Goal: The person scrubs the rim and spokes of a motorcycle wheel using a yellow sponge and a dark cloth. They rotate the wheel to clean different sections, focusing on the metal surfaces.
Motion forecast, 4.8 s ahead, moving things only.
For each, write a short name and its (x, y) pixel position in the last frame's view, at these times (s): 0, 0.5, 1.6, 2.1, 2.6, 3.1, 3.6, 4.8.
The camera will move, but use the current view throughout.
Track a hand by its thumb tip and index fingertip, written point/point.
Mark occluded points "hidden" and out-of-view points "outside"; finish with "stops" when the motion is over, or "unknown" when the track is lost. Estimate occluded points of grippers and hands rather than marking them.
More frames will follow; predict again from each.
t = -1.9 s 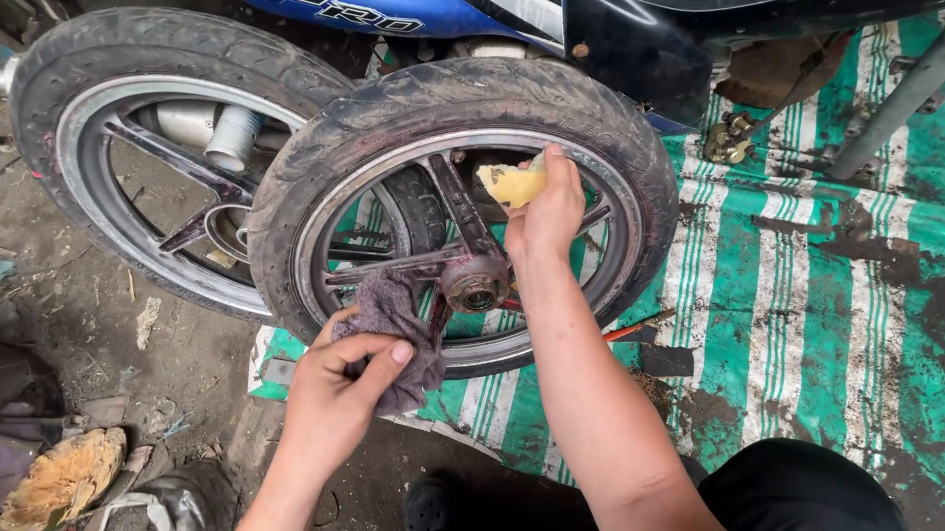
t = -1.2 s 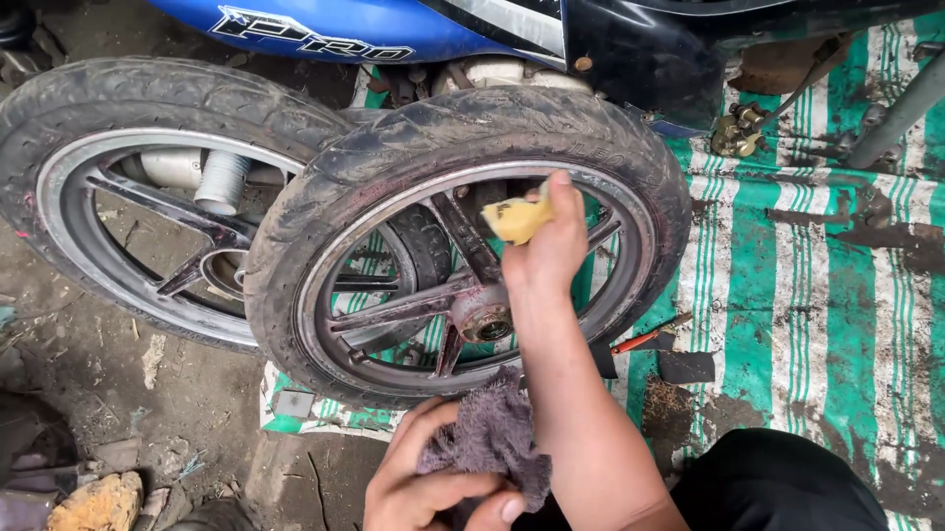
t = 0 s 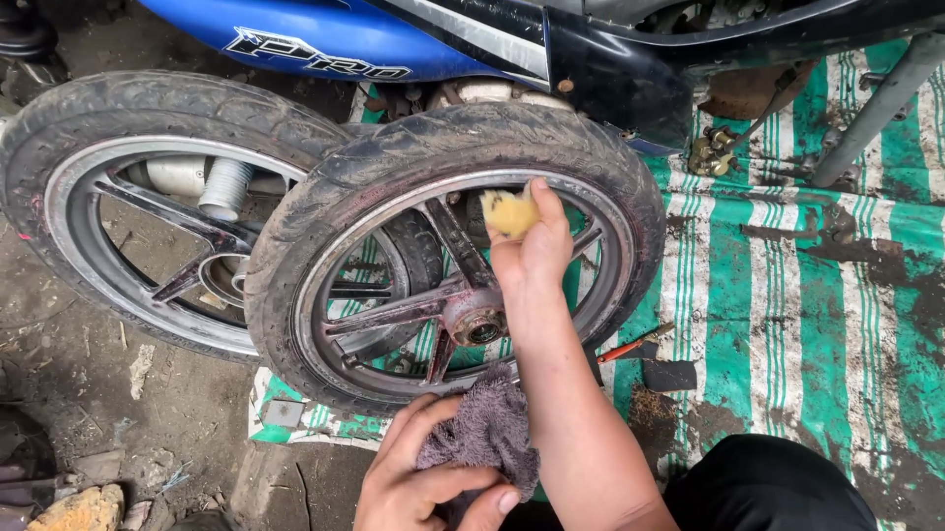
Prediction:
yellow scrubbing sponge with dark side: (509, 211) (497, 205) (449, 252) (429, 338) (438, 371) (424, 366) (445, 357) (462, 219)
dark purple cloth: (484, 440) (486, 443) (455, 397) (372, 333) (387, 356) (371, 360) (395, 364) (425, 398)
left hand: (515, 500)/(495, 478) (513, 507)/(496, 486) (482, 451)/(474, 433) (396, 359)/(395, 353) (399, 380)/(408, 367) (405, 390)/(398, 373) (408, 382)/(409, 378) (462, 476)/(451, 449)
right hand: (544, 185)/(537, 182) (534, 181)/(531, 179) (474, 208)/(473, 219) (457, 350)/(444, 307) (448, 369)/(449, 384) (499, 346)/(517, 272) (515, 328)/(483, 319) (466, 201)/(475, 196)

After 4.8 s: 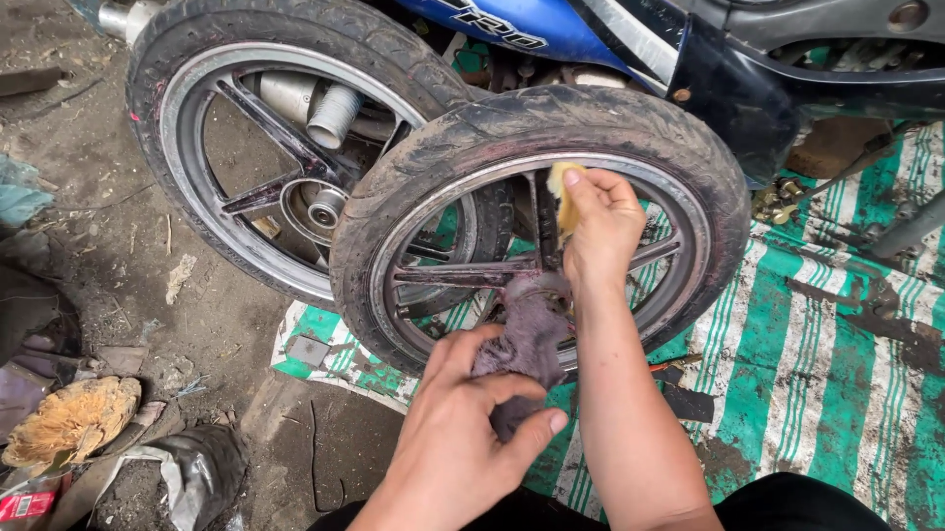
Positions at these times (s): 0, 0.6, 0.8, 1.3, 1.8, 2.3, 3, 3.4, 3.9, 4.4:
yellow scrubbing sponge with dark side: (565, 195) (513, 205) (568, 193) (573, 191) (549, 185) (554, 186) (516, 195) (497, 196) (484, 196) (493, 216)
dark purple cloth: (524, 347) (517, 353) (514, 359) (522, 363) (533, 364) (529, 365) (544, 372) (547, 378) (556, 378) (558, 378)
left hand: (553, 424)/(539, 399) (542, 427)/(535, 397) (538, 432)/(533, 404) (547, 441)/(540, 411) (556, 444)/(548, 413) (553, 445)/(547, 415) (563, 458)/(560, 424) (565, 468)/(560, 433) (572, 473)/(573, 465) (570, 469)/(564, 459)
right hand: (575, 179)/(585, 176) (528, 173)/(527, 184) (596, 163)/(587, 178) (604, 160)/(594, 177) (581, 156)/(569, 176) (583, 152)/(580, 170) (547, 161)/(543, 176) (520, 162)/(514, 178) (509, 159)/(505, 174) (499, 193)/(498, 197)

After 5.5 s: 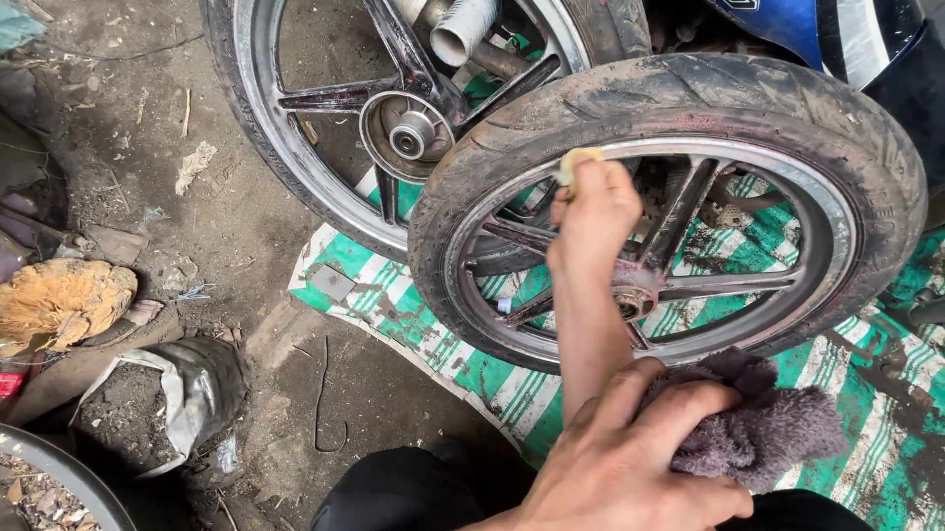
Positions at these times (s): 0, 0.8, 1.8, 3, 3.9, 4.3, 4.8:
motorcycle wheel with pinkish hub: (661, 230) (661, 230) (648, 221) (635, 218) (635, 209) stops
yellow scrubbing sponge with dark side: (576, 167) (510, 228) (600, 205) (585, 198) (548, 217) (511, 247) (502, 256)
dark purple cloth: (753, 425) (366, 120) (417, 177) (401, 180) (414, 177) stops
left hand: (717, 517)/(743, 497) (395, 160)/(400, 156) (459, 184)/(437, 231) (439, 172)/(427, 227) (448, 167)/(436, 223) stops
right hand: (587, 167)/(578, 168) (523, 221)/(507, 227) (596, 188)/(603, 185) (599, 168)/(612, 168) (559, 184)/(568, 196) (515, 216)/(524, 230) (509, 223)/(515, 239)

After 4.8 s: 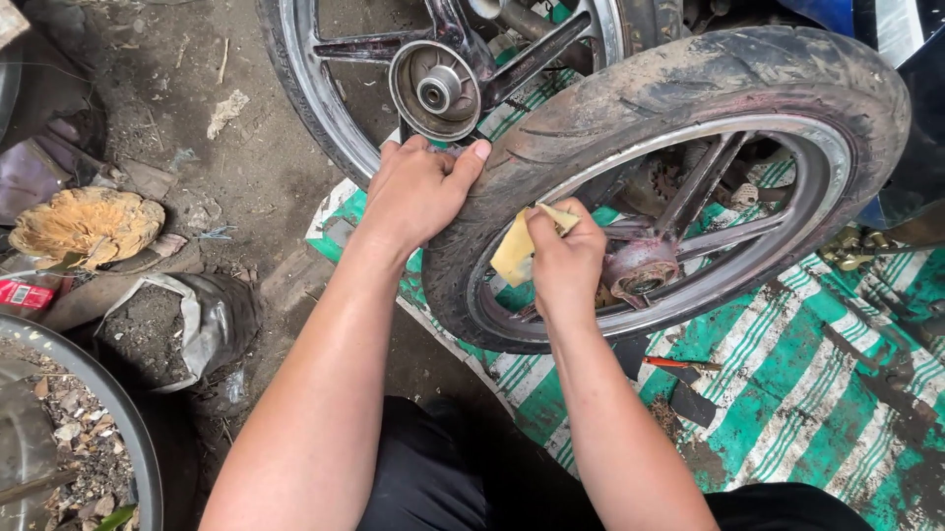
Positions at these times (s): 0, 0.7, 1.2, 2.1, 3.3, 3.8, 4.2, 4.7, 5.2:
yellow scrubbing sponge with dark side: (526, 243) (550, 227) (487, 290) (490, 303) (485, 316) (488, 310) (488, 292) (516, 252) (492, 278)
left hand: (482, 147)/(459, 199) (481, 145)/(461, 201) (478, 146)/(459, 197) (480, 146)/(461, 183) (478, 140)/(461, 177) (481, 143)/(463, 181) (478, 142)/(462, 182) (479, 141)/(463, 175) (478, 140)/(464, 174)
right hand: (536, 211)/(541, 228) (566, 193)/(567, 211) (491, 262)/(491, 272) (488, 296)/(489, 291) (479, 303)/(483, 307) (482, 297)/(483, 303) (486, 274)/(492, 280) (511, 240)/(516, 242) (486, 272)/(487, 276)

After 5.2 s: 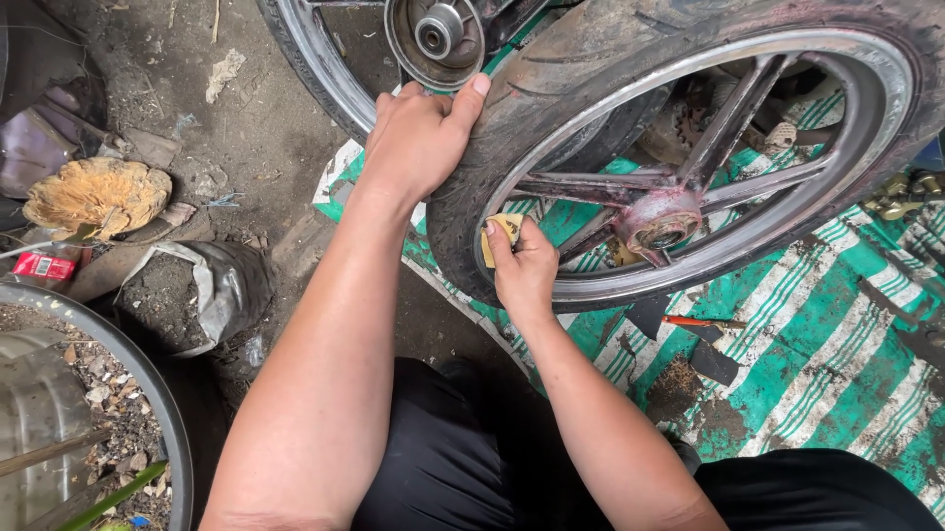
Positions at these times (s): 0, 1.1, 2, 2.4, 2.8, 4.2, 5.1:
motorcycle wheel with pinkish hub: (690, 140) (717, 151) (717, 158) (718, 151) (706, 151) (709, 174) (705, 171)
yellow scrubbing sponge with dark side: (499, 236) (654, 115) (501, 256) (494, 256) (513, 289) hidden hidden
left hand: (478, 84)/(466, 126) (485, 85)/(465, 153) (483, 93)/(461, 133) (483, 83)/(468, 122) (480, 80)/(465, 115) (484, 73)/(445, 118) (485, 70)/(444, 109)
right hand: (493, 229)/(494, 234) (669, 90)/(658, 82) (501, 255)/(507, 264) (498, 257)/(509, 260) (516, 285)/(525, 290) (552, 301)/(559, 297) (527, 291)/(537, 290)

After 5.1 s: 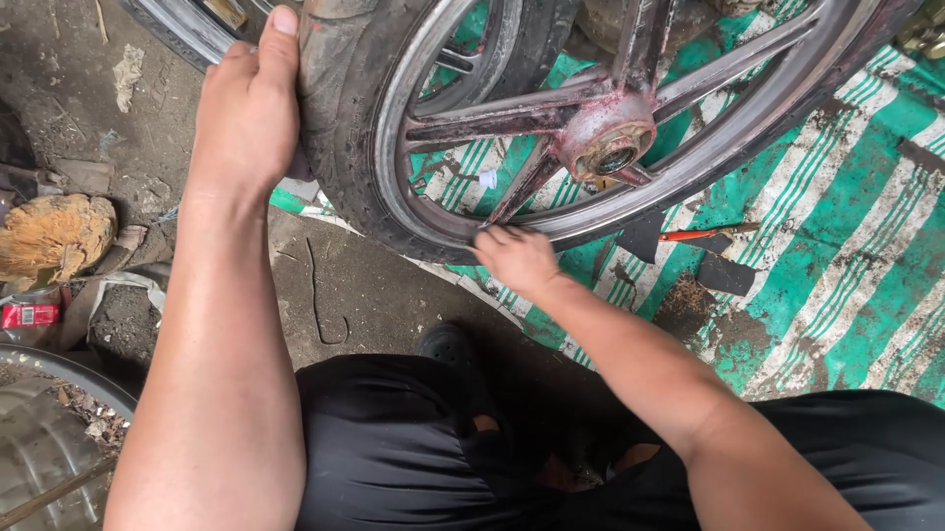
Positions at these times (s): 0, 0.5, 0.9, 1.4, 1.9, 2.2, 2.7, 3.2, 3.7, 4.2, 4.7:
motorcycle wheel with pinkish hub: (608, 66) (607, 66) (603, 52) (580, 59) (573, 66) (543, 46) (546, 66) (558, 59) (600, 20) (598, 55) (592, 49)
yellow scrubbing sponge with dark side: hidden hidden (406, 137) outside (566, 148) (745, 144) (678, 115) (638, 134) outside outside outside
dark purple cloth: (297, 162) (300, 162) (313, 156) (311, 163) (303, 157) (238, 29) (511, 168) (594, 90) (503, 118) (531, 236) (315, 240)
left hand: (275, 17)/(282, 72) (279, 26)/(286, 78) (312, 23)/(299, 65) (304, 43)/(305, 92) (297, 40)/(288, 97) outside/(219, 24) (517, 97)/(521, 9) outside/(568, 23) (454, 11)/(436, 60) (543, 171)/(519, 189) (339, 213)/(327, 230)
right hand: (476, 243)/(487, 239) (486, 246)/(497, 246) (398, 140)/(422, 158) outside (563, 158)/(576, 149) (760, 142)/(739, 122) (738, 75)/(690, 75) (742, 69)/(678, 74) outside outside/(559, 4) outside

